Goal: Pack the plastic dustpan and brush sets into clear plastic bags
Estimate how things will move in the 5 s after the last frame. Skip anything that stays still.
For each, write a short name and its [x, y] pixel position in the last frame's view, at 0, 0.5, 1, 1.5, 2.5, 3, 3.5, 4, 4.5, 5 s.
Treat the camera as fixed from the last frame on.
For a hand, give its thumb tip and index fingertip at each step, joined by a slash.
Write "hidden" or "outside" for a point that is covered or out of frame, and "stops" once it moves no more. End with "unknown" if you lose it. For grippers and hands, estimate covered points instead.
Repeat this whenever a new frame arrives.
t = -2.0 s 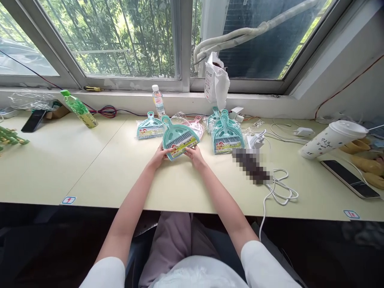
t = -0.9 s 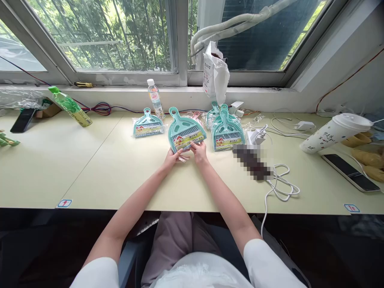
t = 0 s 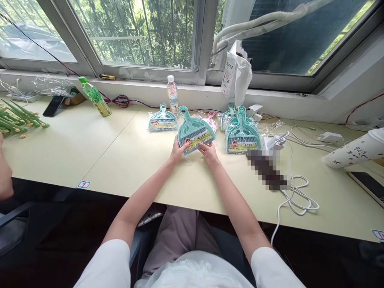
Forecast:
bagged teal dustpan and brush set: [194, 133] [194, 133] [193, 133] [192, 134] [183, 138] [186, 138] [192, 139] [193, 139] [183, 138] [173, 131]
left hand: [190, 142]/[185, 134] [188, 142]/[184, 133] [188, 142]/[183, 135] [188, 144]/[183, 132] [176, 144]/[178, 143] [179, 148]/[181, 144] [181, 142]/[175, 128] [182, 142]/[184, 138] [168, 140]/[166, 130] [158, 137]/[154, 131]
right hand: [199, 143]/[203, 139] [198, 142]/[202, 139] [199, 143]/[202, 139] [197, 143]/[200, 140] [201, 142]/[198, 139] [201, 142]/[202, 138] [203, 143]/[207, 135] [205, 142]/[206, 136] [190, 148]/[200, 134] [182, 142]/[187, 129]

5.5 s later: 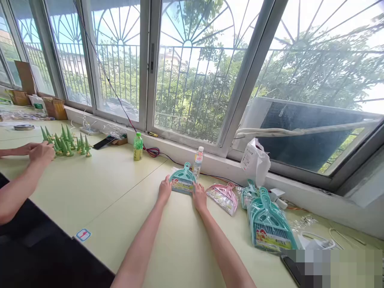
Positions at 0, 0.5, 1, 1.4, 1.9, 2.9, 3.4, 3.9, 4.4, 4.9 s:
pink dustpan: [224, 197] [224, 197] [224, 197] [224, 197] [224, 197] [213, 213] [210, 217] [208, 195] [211, 201] [211, 207]
pink brush with white bristles: [224, 195] [224, 195] [224, 195] [224, 195] [224, 195] [214, 213] [212, 216] [208, 194] [211, 200] [212, 205]
colorful paper label card: [221, 202] [221, 202] [221, 202] [221, 202] [221, 202] [211, 218] [209, 224] [212, 210] [221, 222] [228, 228]
clear plastic bag: [223, 199] [223, 199] [223, 199] [223, 199] [223, 199] [213, 216] [210, 220] [210, 200] [215, 206] [213, 208]
left hand: [171, 182]/[170, 175] [171, 178]/[168, 171] [170, 178]/[167, 171] [177, 179]/[173, 171] [188, 200]/[188, 194] [194, 197]/[201, 204] [199, 197]/[209, 206] [196, 201]/[200, 197] [197, 206]/[201, 201] [199, 203]/[203, 202]
right hand: [194, 191]/[195, 181] [192, 186]/[193, 177] [199, 185]/[199, 176] [212, 216]/[211, 207] [221, 229]/[220, 216] [219, 227]/[212, 224] [208, 244]/[201, 240] [207, 235]/[204, 227] [220, 221]/[220, 219] [225, 220]/[226, 215]

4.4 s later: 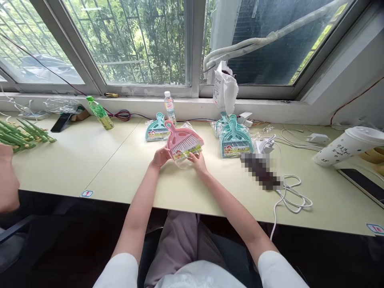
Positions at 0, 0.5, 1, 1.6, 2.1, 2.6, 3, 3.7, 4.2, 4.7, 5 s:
pink dustpan: [183, 142] [184, 146] [176, 148] [176, 148] [180, 152] [190, 146] [192, 143] [183, 143] [190, 150] [187, 151] [188, 153]
pink brush with white bristles: [182, 141] [184, 144] [177, 148] [177, 148] [180, 153] [190, 147] [191, 145] [183, 144] [194, 146] [187, 150] [192, 149]
colorful paper label card: [188, 152] [192, 154] [198, 152] [211, 152] [200, 163] stops
clear plastic bag: [184, 143] [183, 145] [176, 147] [176, 146] [174, 146] [149, 138] [137, 141] [136, 150] stops
left hand: [170, 149]/[174, 144] [171, 146]/[176, 144] [161, 142]/[165, 141] [157, 144]/[161, 140] [163, 142]/[167, 141] [139, 148]/[136, 147] [132, 154]/[120, 150] [171, 146]/[169, 137] [186, 159]/[191, 152] [177, 152]/[181, 144] [182, 156]/[187, 149]
right hand: [190, 152]/[192, 151] [195, 151]/[196, 147] [199, 148]/[199, 146] [196, 153]/[197, 144] [190, 153]/[194, 150] [200, 150]/[202, 148] [202, 149]/[205, 149] [202, 146]/[206, 140] [193, 148]/[195, 148] [196, 149]/[194, 148] [192, 150]/[194, 151]

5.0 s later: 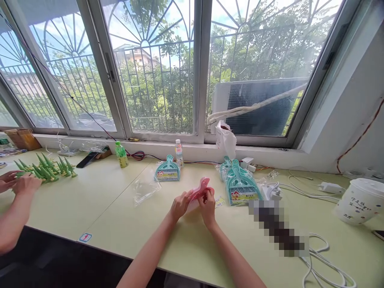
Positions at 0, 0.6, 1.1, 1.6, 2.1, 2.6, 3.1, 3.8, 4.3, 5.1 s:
pink dustpan: [196, 196] [188, 196] [188, 200] [187, 199] [192, 201] [213, 213] [210, 213] [210, 211] [206, 198] [187, 184]
pink brush with white bristles: [199, 192] [207, 201] [211, 210] [211, 207] [213, 203] [211, 213] [209, 215] [209, 214] [203, 203] [187, 185]
colorful paper label card: [204, 208] [204, 208] [204, 208] [204, 208] [204, 208] [204, 208] [204, 208] [204, 208] [204, 208] [193, 218]
left hand: [189, 199]/[194, 192] [177, 187]/[180, 185] [177, 190]/[178, 193] [175, 188]/[177, 193] [182, 193]/[181, 197] [197, 201]/[197, 199] [193, 200]/[198, 200] [193, 199]/[197, 201] [199, 200]/[202, 193] [184, 188]/[179, 182]
right hand: [199, 193]/[200, 194] [207, 190]/[206, 194] [210, 200]/[213, 203] [213, 197]/[215, 199] [212, 194]/[215, 197] [205, 200]/[208, 199] [202, 203]/[202, 203] [201, 203]/[202, 204] [204, 192]/[202, 189] [190, 223]/[184, 213]

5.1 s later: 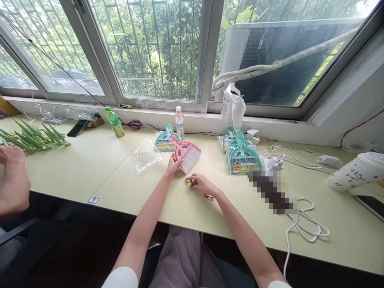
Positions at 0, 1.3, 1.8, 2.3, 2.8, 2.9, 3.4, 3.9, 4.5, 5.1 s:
pink dustpan: [187, 154] [197, 160] [200, 161] [198, 157] [196, 158] [197, 157] [196, 158] stops
pink brush with white bristles: [188, 156] [198, 158] [200, 160] [198, 157] [196, 156] [196, 156] [195, 157] stops
colorful paper label card: [199, 189] [202, 174] [204, 170] [204, 164] [202, 165] stops
clear plastic bag: [146, 158] [146, 158] [146, 158] [146, 158] [146, 158] [146, 158] [146, 158] [146, 158] [150, 161] [161, 160]
left hand: [185, 159]/[179, 153] [195, 167]/[193, 153] [198, 169]/[197, 156] [196, 167]/[193, 152] [194, 167]/[192, 151] [193, 167]/[192, 153] [194, 168]/[193, 153] [192, 163]/[192, 155] [163, 160]/[157, 154] [173, 160]/[172, 155]
right hand: [191, 189]/[185, 181] [209, 161]/[210, 162] [211, 162]/[210, 163] [206, 162]/[218, 157] [199, 167]/[199, 164] stops

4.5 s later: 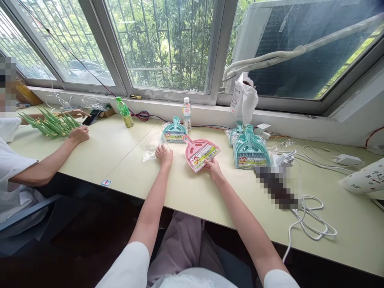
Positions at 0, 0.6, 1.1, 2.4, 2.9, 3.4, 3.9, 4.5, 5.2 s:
pink dustpan: [200, 153] [201, 152] [198, 156] [196, 158] [198, 156] [197, 155] [201, 155] [208, 151] [207, 151]
pink brush with white bristles: [200, 151] [201, 151] [198, 154] [196, 156] [197, 155] [197, 153] [200, 153] [208, 150] [207, 150]
colorful paper label card: [205, 158] [205, 157] [203, 160] [202, 161] [202, 160] [202, 159] [205, 158] [213, 156] [212, 155]
clear plastic bag: [156, 150] [167, 149] [165, 148] [167, 151] [168, 144] [172, 140] [176, 158] [180, 157] [168, 153]
left hand: [168, 150]/[163, 144] [179, 150]/[178, 146] [173, 153]/[173, 152] [169, 150]/[169, 151] [165, 145]/[166, 145] [178, 144]/[168, 138] [173, 145]/[164, 141] [191, 153]/[185, 145] [182, 154]/[181, 148]
right hand: [203, 159]/[203, 154] [204, 159]/[204, 156] [202, 161]/[201, 157] [202, 163]/[201, 159] [203, 161]/[202, 158] [201, 160]/[201, 158] [205, 159]/[205, 156] [212, 157]/[213, 154] [211, 156]/[211, 154]

